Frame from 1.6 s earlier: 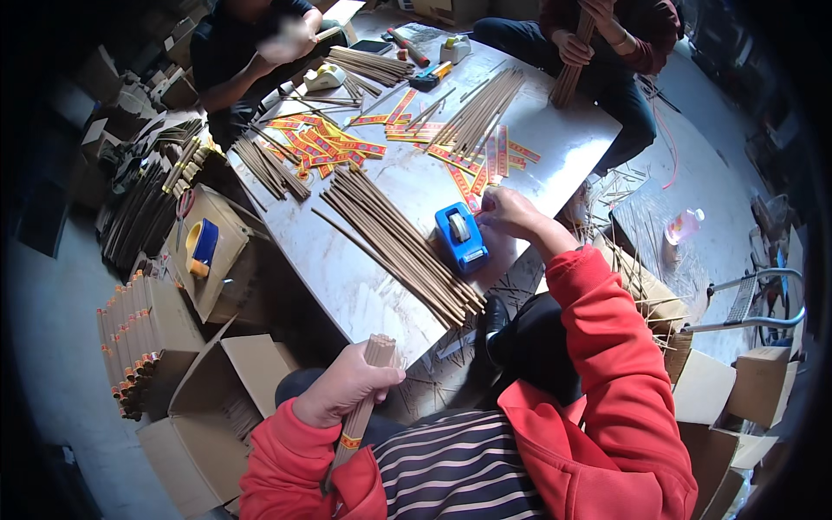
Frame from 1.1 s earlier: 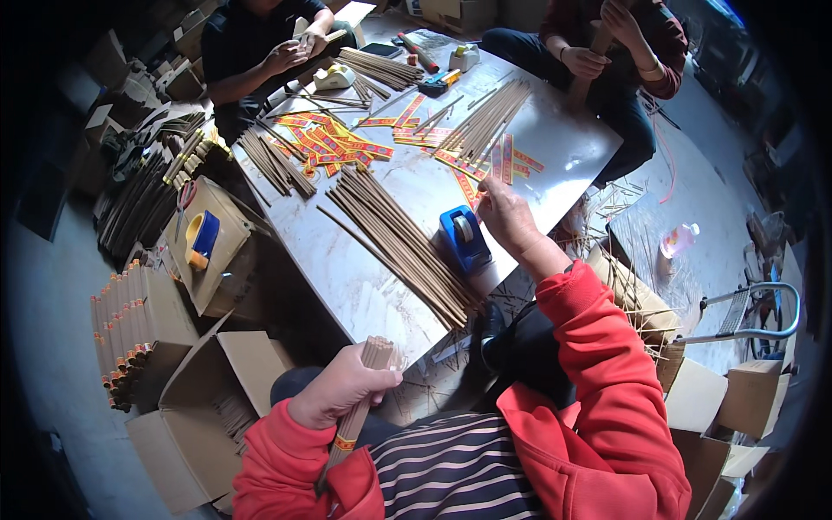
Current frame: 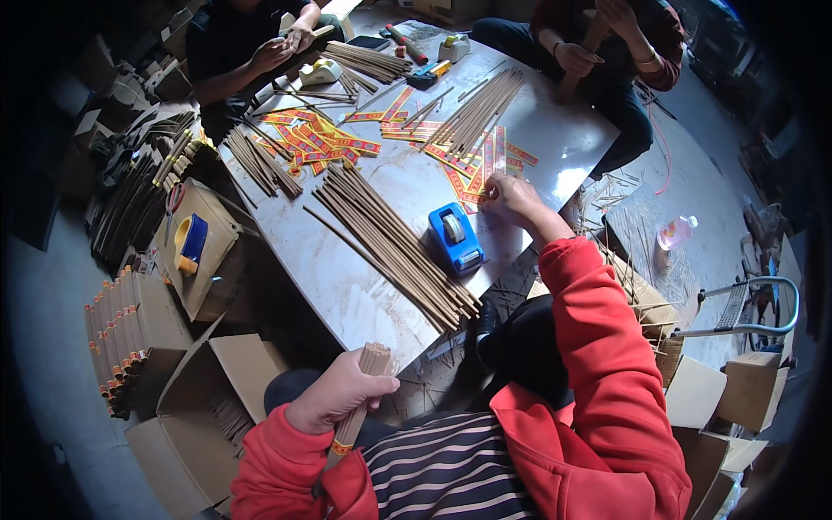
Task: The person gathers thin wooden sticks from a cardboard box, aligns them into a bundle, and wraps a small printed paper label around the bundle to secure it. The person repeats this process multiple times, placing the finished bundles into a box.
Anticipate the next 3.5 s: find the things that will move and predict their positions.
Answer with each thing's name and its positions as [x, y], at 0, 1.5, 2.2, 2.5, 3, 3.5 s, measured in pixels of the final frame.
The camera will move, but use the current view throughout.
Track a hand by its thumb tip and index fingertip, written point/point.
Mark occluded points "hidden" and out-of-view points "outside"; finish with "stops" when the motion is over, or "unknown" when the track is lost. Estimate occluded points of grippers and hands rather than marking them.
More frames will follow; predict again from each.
bundle of thin wooden sticks: [352, 416] [345, 469] [362, 463] stops
red and yellow paper label: [481, 196] [414, 346] [384, 394] [388, 393] [395, 399] [394, 407]
left hand: [399, 383]/[392, 376] [400, 421]/[384, 411] [410, 417]/[411, 406] [410, 415]/[411, 395] [375, 402]/[409, 403] [366, 405]/[406, 413]
right hand: [485, 208]/[488, 190] [423, 350]/[425, 352] [389, 406]/[410, 403] [388, 406]/[413, 404] [391, 411]/[421, 405] [393, 420]/[423, 408]

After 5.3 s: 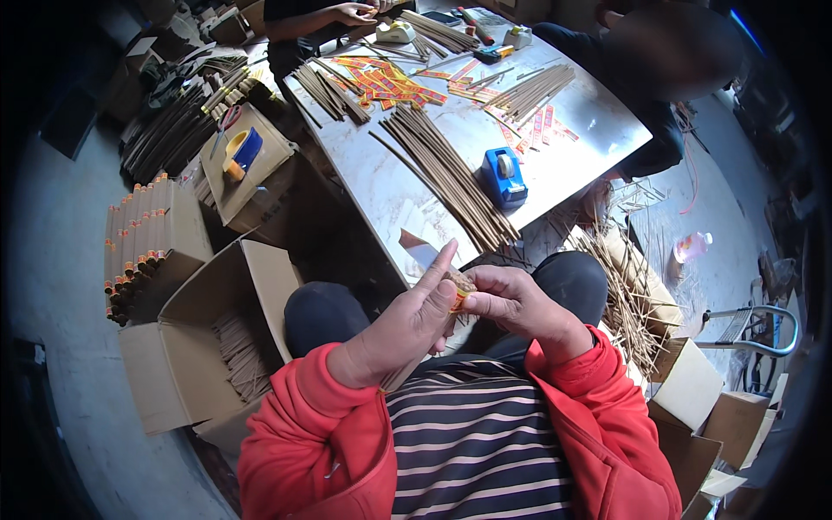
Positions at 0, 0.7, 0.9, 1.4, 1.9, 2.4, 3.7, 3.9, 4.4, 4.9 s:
bundle of thin wooden sticks: [416, 351] [436, 355] [435, 359] [431, 358] [429, 359] [427, 354] [424, 349] [425, 348] [428, 348] [429, 356]
red and yellow paper label: [456, 296] [465, 300] [473, 319] [459, 297] [462, 299] [467, 299] [464, 286] [465, 284] [470, 290] [473, 301]
left hand: [449, 283]/[450, 249] [480, 308]/[446, 265] [485, 312]/[482, 292] [474, 297]/[485, 308] [470, 299]/[483, 312] [463, 299]/[474, 325] [456, 287]/[466, 279] [456, 285]/[440, 263] [464, 294]/[426, 253] [469, 301]/[430, 259]
right hand: [463, 300]/[458, 304] [480, 340]/[471, 307] [488, 342]/[461, 304] [476, 334]/[459, 292] [476, 324]/[466, 291] [477, 322]/[461, 274] [469, 308]/[471, 255] [467, 303]/[471, 258] [472, 307]/[468, 271] [477, 321]/[465, 272]

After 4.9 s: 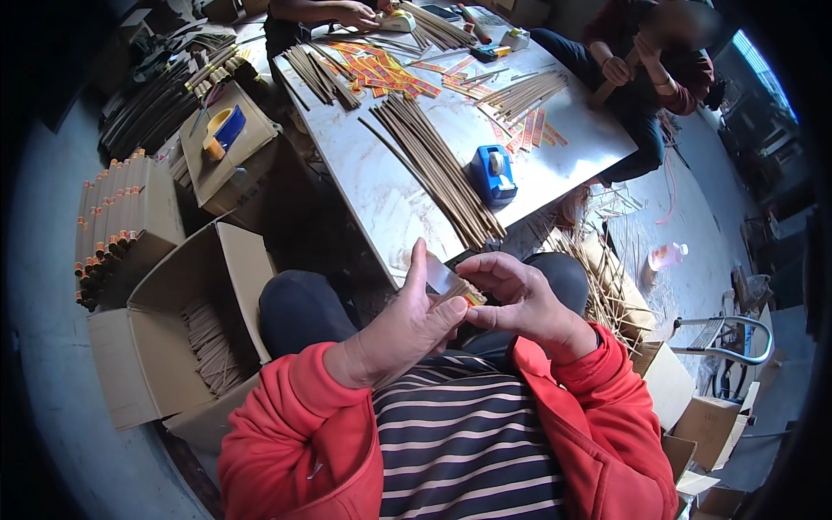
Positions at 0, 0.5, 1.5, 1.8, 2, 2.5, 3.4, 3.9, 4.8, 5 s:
red and yellow paper label: [465, 296] [470, 304] [450, 304] [461, 314] [460, 317] [458, 315] [457, 314] [468, 332] [464, 333] [474, 326]
left hand: [466, 297]/[420, 252] [471, 305]/[442, 259] [472, 309]/[474, 276] [472, 308]/[479, 292] [472, 315]/[478, 314] [468, 316]/[479, 311] [464, 312]/[468, 314] [446, 305]/[468, 316] [449, 293]/[473, 306] [445, 289]/[466, 297]
right hand: [471, 317]/[459, 267] [475, 322]/[452, 268] [477, 326]/[446, 268] [478, 325]/[448, 275] [480, 324]/[448, 278] [476, 326]/[449, 285] [474, 315]/[457, 284] [478, 320]/[458, 297] [473, 318]/[444, 294] [472, 306]/[434, 265]

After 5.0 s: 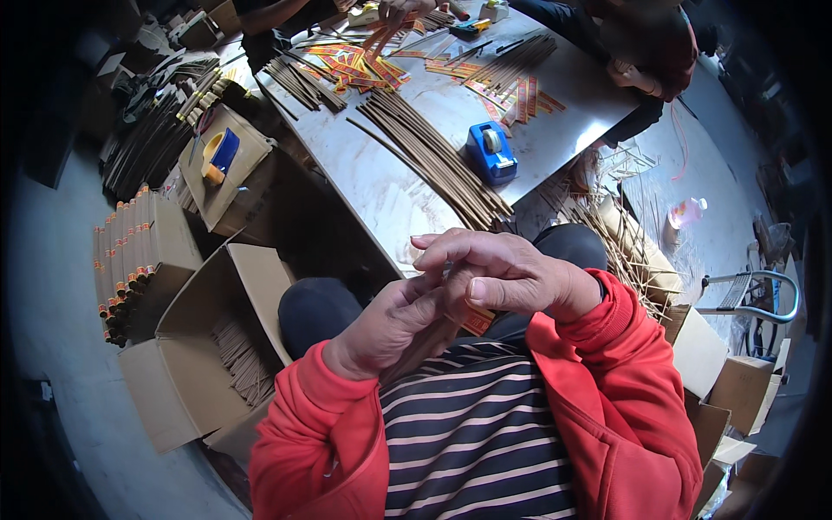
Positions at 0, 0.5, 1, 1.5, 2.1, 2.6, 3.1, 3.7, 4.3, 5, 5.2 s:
bundle of thin wooden sticks: [424, 341] [408, 331] [405, 326] [414, 325] [416, 314] [394, 277] [397, 275] [395, 274] [394, 278] [389, 295] [394, 299]
red and yellow paper label: [477, 318] [435, 277] [425, 283] [433, 293] [441, 268] [407, 221] [414, 225] [418, 218] [419, 219] [418, 209] [426, 213]
left hand: [444, 283]/[470, 287] [427, 275]/[439, 275] [410, 265]/[437, 271] [414, 270]/[453, 279] [438, 265]/[457, 269] [399, 208]/[420, 220] [403, 210]/[425, 220] [408, 208]/[428, 217] [410, 206]/[429, 215] [417, 203]/[425, 202] [426, 207]/[429, 204]
right hand: [468, 300]/[426, 262] [439, 294]/[448, 276] [441, 289]/[445, 278] [445, 291]/[442, 261] [442, 287]/[443, 247] [499, 152]/[509, 158] [495, 159]/[505, 167] [501, 168]/[504, 173] [499, 181]/[499, 186] [470, 238]/[464, 228] [451, 238]/[449, 233]

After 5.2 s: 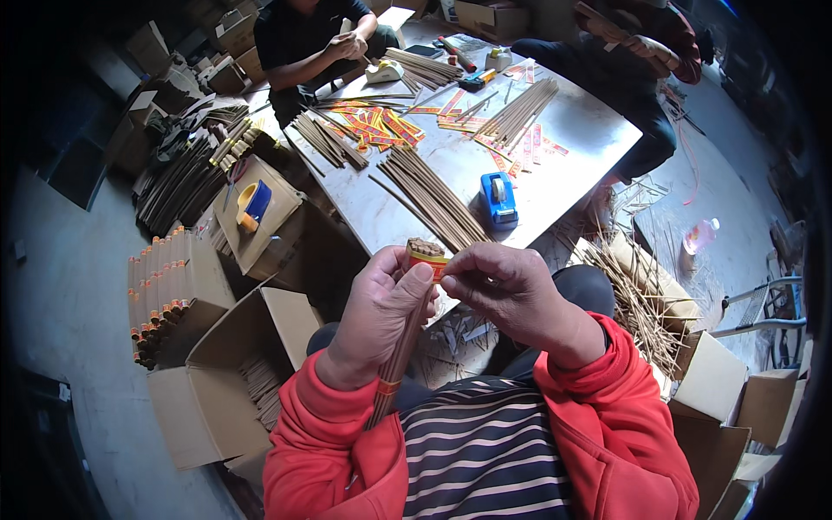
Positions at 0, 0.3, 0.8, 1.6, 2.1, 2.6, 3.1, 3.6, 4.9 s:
bundle of thin wooden sticks: [402, 338] [405, 340] [409, 340] [420, 339] [420, 339] [395, 334] [366, 265] [414, 202] [373, 302]
red and yellow paper label: [428, 266] [430, 267] [429, 269] [440, 283] [440, 280] [400, 262] [163, 253] [417, 289] [463, 389]
left hand: [425, 262]/[432, 258] [431, 266]/[434, 263] [437, 269]/[434, 266] [422, 275]/[456, 277] [424, 268]/[452, 272] [359, 251]/[424, 221] [159, 274]/[192, 224] [374, 299]/[378, 291] [322, 224]/[311, 174]
right hand: [447, 287]/[446, 282] [445, 280]/[452, 274] [448, 270]/[465, 251] [456, 292]/[439, 256] [444, 289]/[438, 260] [464, 246]/[444, 217] [408, 318]/[389, 255] [393, 254]/[400, 238] [381, 340]/[377, 306]

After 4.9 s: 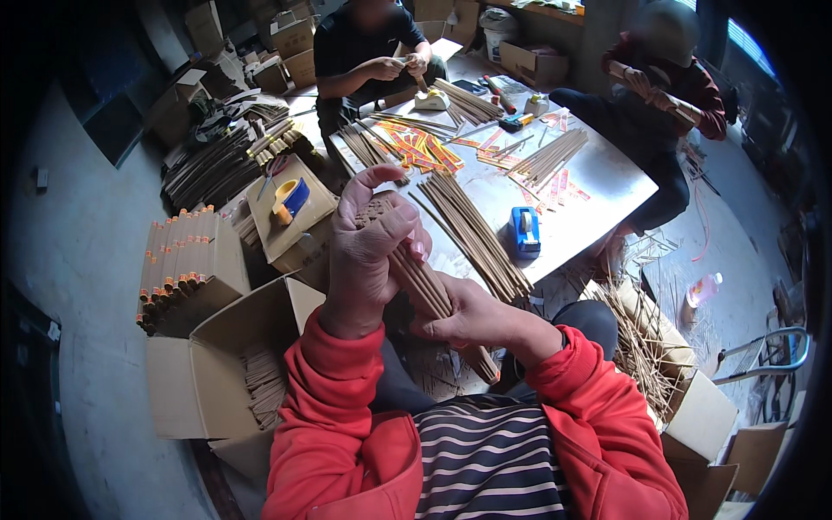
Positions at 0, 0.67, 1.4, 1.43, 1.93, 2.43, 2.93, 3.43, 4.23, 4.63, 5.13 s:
bundle of thin wooden sticks: [422, 286] [420, 285] [397, 355] [398, 363] [422, 351] [421, 332] [422, 333] [421, 339] [408, 363] [416, 364] [417, 364]
red and yellow paper label: hidden hidden hidden hidden hidden [542, 211] [547, 191] [517, 204] [469, 322] [475, 348] [467, 332]
left hand: [405, 205]/[395, 166] [439, 256]/[430, 245] [450, 311]/[431, 304] [449, 325]/[433, 320] [455, 339]/[448, 338] [452, 323]/[444, 323] [454, 324]/[449, 325] [455, 329]/[448, 325] [442, 349]/[438, 339] [455, 349]/[451, 346] [458, 346]/[456, 329]
right hand: [417, 327]/[416, 297] [411, 332]/[404, 280] [512, 251]/[513, 242] [527, 251]/[528, 245] [559, 211]/[559, 210] [551, 216]/[539, 206] [542, 199]/[543, 192] [554, 189]/[540, 190] [506, 296]/[489, 302] [512, 328]/[499, 292] [481, 342]/[483, 336]

